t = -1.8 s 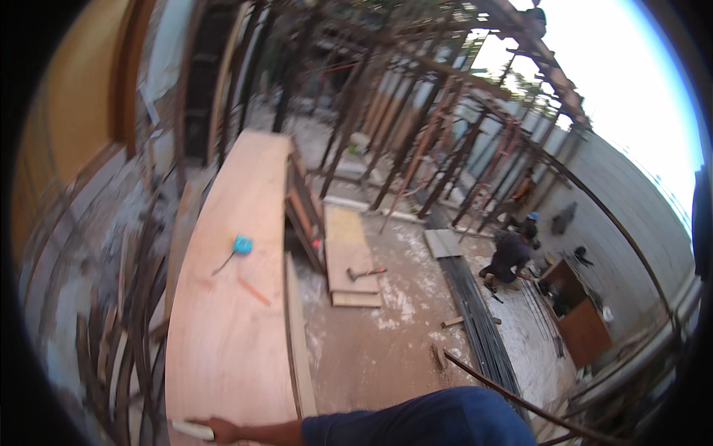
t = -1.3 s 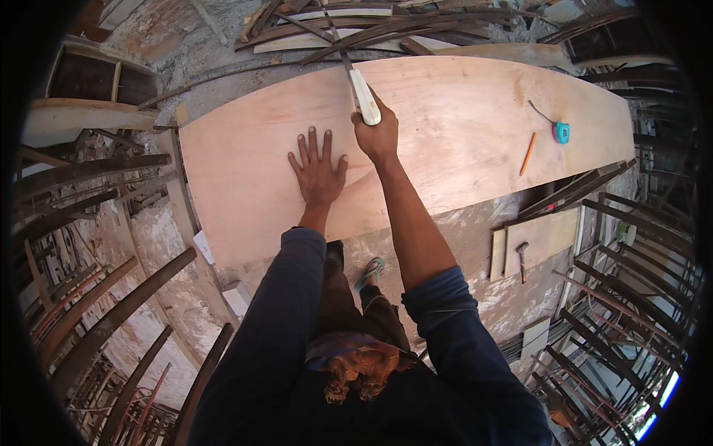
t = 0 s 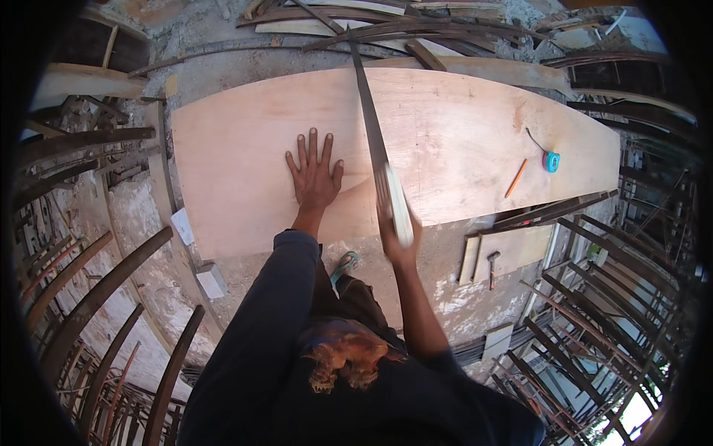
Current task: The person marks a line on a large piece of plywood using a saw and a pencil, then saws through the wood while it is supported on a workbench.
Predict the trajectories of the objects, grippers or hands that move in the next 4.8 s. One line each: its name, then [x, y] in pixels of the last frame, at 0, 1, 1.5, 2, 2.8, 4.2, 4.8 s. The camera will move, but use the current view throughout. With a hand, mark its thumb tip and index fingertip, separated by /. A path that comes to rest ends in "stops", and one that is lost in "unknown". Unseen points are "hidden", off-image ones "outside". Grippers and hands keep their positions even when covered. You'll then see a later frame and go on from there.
hand saw with white handle: [378, 151] [371, 137] [377, 122] [377, 99] [379, 150] [377, 171] [377, 202]
right hand: [386, 197]/[392, 184] [379, 189]/[392, 165] [380, 177]/[390, 153] [380, 162]/[391, 136] [388, 208]/[396, 191] [379, 222]/[389, 204] [379, 255]/[392, 227]

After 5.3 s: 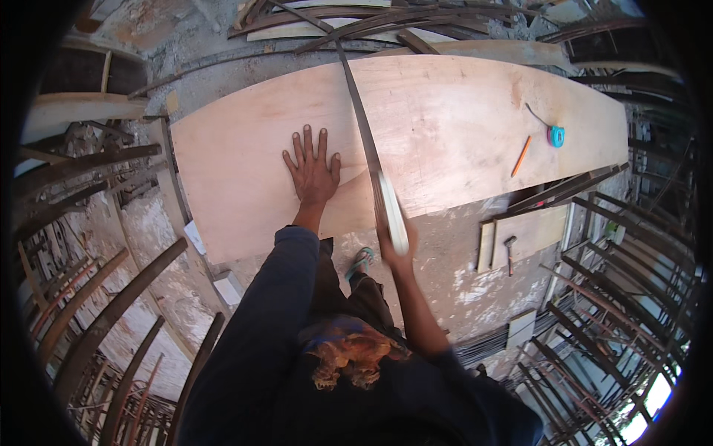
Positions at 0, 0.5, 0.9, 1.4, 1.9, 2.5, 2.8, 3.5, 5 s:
hand saw with white handle: [373, 159] [372, 129] [372, 59] [379, 68] [368, 92] [469, 268] [531, 293] [513, 312] [513, 289]
orange pencil: [520, 156] [520, 156] [520, 156] [520, 156] [520, 156] [520, 156] [520, 156] [548, 148] [530, 243]
blue tape measure: [556, 136] [556, 136] [556, 136] [556, 136] [556, 136] [556, 136] [556, 136] [556, 136] [529, 244]
left hand: [340, 154]/[327, 129] [346, 151]/[334, 125] [351, 150]/[340, 123] [354, 159]/[344, 131] [342, 154]/[327, 129] [354, 144]/[342, 121] [476, 164]/[481, 138] [497, 138]/[497, 128] [510, 243]/[515, 231]
right hand: [381, 212]/[394, 183] [382, 184]/[392, 164] [379, 114]/[387, 89] [377, 121]/[387, 105] [368, 154]/[380, 120] [450, 305]/[475, 285] [501, 321]/[516, 317] [495, 334]/[497, 332] [503, 299]/[512, 298]

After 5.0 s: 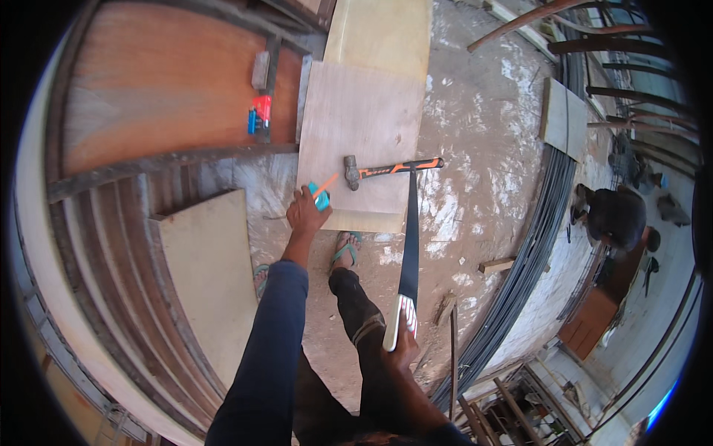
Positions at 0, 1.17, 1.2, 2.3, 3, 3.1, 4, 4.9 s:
hand saw with white handle: [409, 268] [352, 350] [349, 352] [217, 407] [218, 356] [212, 361] [212, 395] [212, 395]
large wood-framed plywood panel: [33, 190] [33, 190] [33, 190] [33, 190] [159, 381] [157, 385] [135, 367] [128, 399]
orange pencil: [324, 186] [316, 174] stops
left hand: [329, 210]/[309, 191] [254, 391]/[241, 383] [253, 392]/[240, 384] outside outside outside [166, 415]/[167, 408] [163, 444]/[158, 437]
right hand: [392, 333]/[407, 311] [375, 350]/[379, 328] [372, 354]/[376, 331] [241, 405]/[224, 397] [247, 376]/[229, 364] [242, 379]/[226, 368] [219, 429]/[225, 419] [199, 432]/[215, 417]

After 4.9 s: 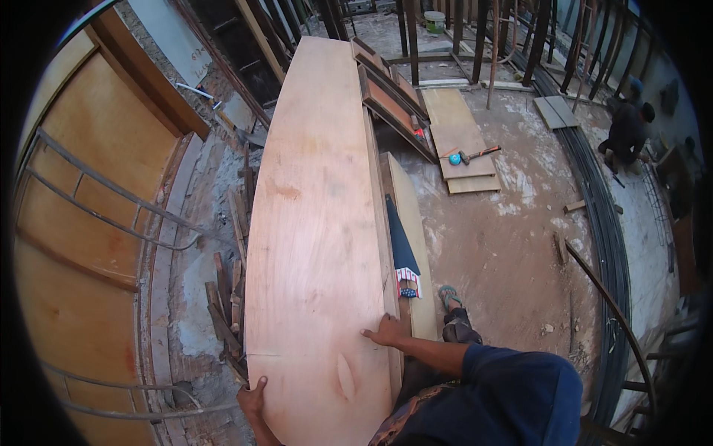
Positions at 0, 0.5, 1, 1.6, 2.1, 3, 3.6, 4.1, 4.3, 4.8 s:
hand saw with white handle: [402, 251] [402, 251] [402, 251] [401, 256] [418, 246] [531, 306] [510, 273] [483, 236] [457, 217] [404, 375]
large wood-framed plywood panel: [314, 229] [321, 228] [325, 274] [333, 276] [326, 307] [339, 376] [327, 378] [337, 359] [351, 332] [348, 297]
left hand: [267, 380]/[257, 382] [280, 401]/[255, 410] [318, 409]/[275, 410] [329, 430]/[281, 433] [334, 416]/[288, 424] [382, 410]/[352, 413] [365, 415]/[343, 415] [357, 400]/[310, 407] [347, 390]/[303, 398] [348, 387]/[285, 398]
right hand: [360, 334]/[387, 320] [357, 332]/[372, 309] [369, 331]/[375, 308] [419, 302]/[411, 287] [442, 292]/[428, 280] [539, 307]/[545, 299] [536, 305]/[540, 295] [522, 264]/[522, 259] [516, 263]/[511, 259] [476, 358]/[454, 346]

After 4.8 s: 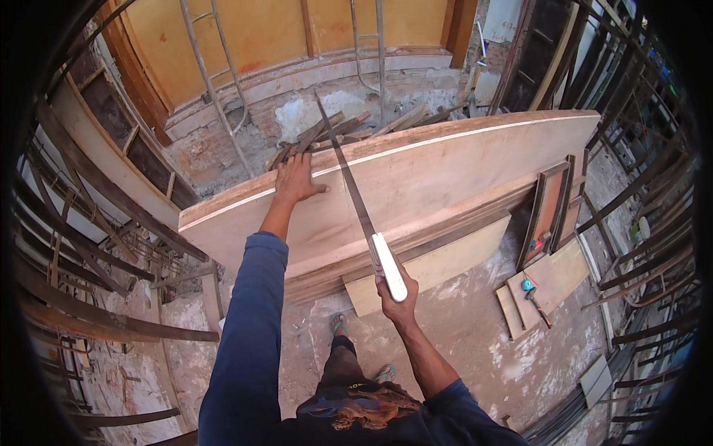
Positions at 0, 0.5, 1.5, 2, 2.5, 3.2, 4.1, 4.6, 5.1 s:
hand saw with white handle: [361, 210] [368, 224] [375, 249] [362, 211] [360, 197] [372, 266] [363, 247] stops
large wood-framed plywood panel: [401, 173] [392, 179] [394, 185] [396, 191] [399, 188] [379, 187] [390, 183] [395, 177] [392, 174]
left hand: [329, 193]/[308, 150] [329, 190]/[310, 159] [322, 161]/[312, 158] [326, 160]/[313, 164] [322, 158]/[313, 158] [313, 159]/[305, 158] [308, 153]/[298, 154] stops
right hand: [380, 280]/[389, 251] [388, 293]/[397, 266] [395, 304]/[401, 277] [382, 274]/[389, 245] [375, 262]/[384, 234] [389, 328]/[397, 304] [376, 315]/[384, 281] [371, 313]/[380, 276] [379, 303]/[386, 274]

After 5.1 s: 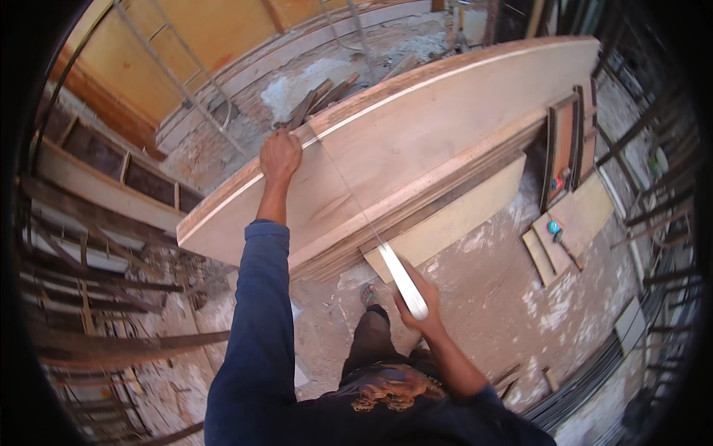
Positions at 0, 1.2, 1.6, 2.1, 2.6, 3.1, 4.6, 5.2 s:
hand saw with white handle: [368, 221] [375, 222] [386, 238] [384, 235] [334, 143] [335, 152] [328, 132] [328, 138]
large wood-framed plywood panel: [390, 134] [383, 150] [385, 144] [379, 151] [375, 142] [383, 151] [410, 129] [395, 130]
left hand: [297, 132]/[289, 134] [308, 134]/[301, 133] [301, 132]/[294, 135] [303, 134]/[296, 136] [308, 130]/[300, 129] [374, 342]/[363, 330] [308, 128]/[292, 129] [302, 122]/[293, 123]
right hand: [396, 283]/[399, 250] [409, 287]/[411, 254] [413, 308]/[415, 278] [407, 294]/[413, 265] [363, 195]/[360, 160] [370, 206]/[367, 169] [356, 183]/[354, 149] [357, 190]/[355, 157]

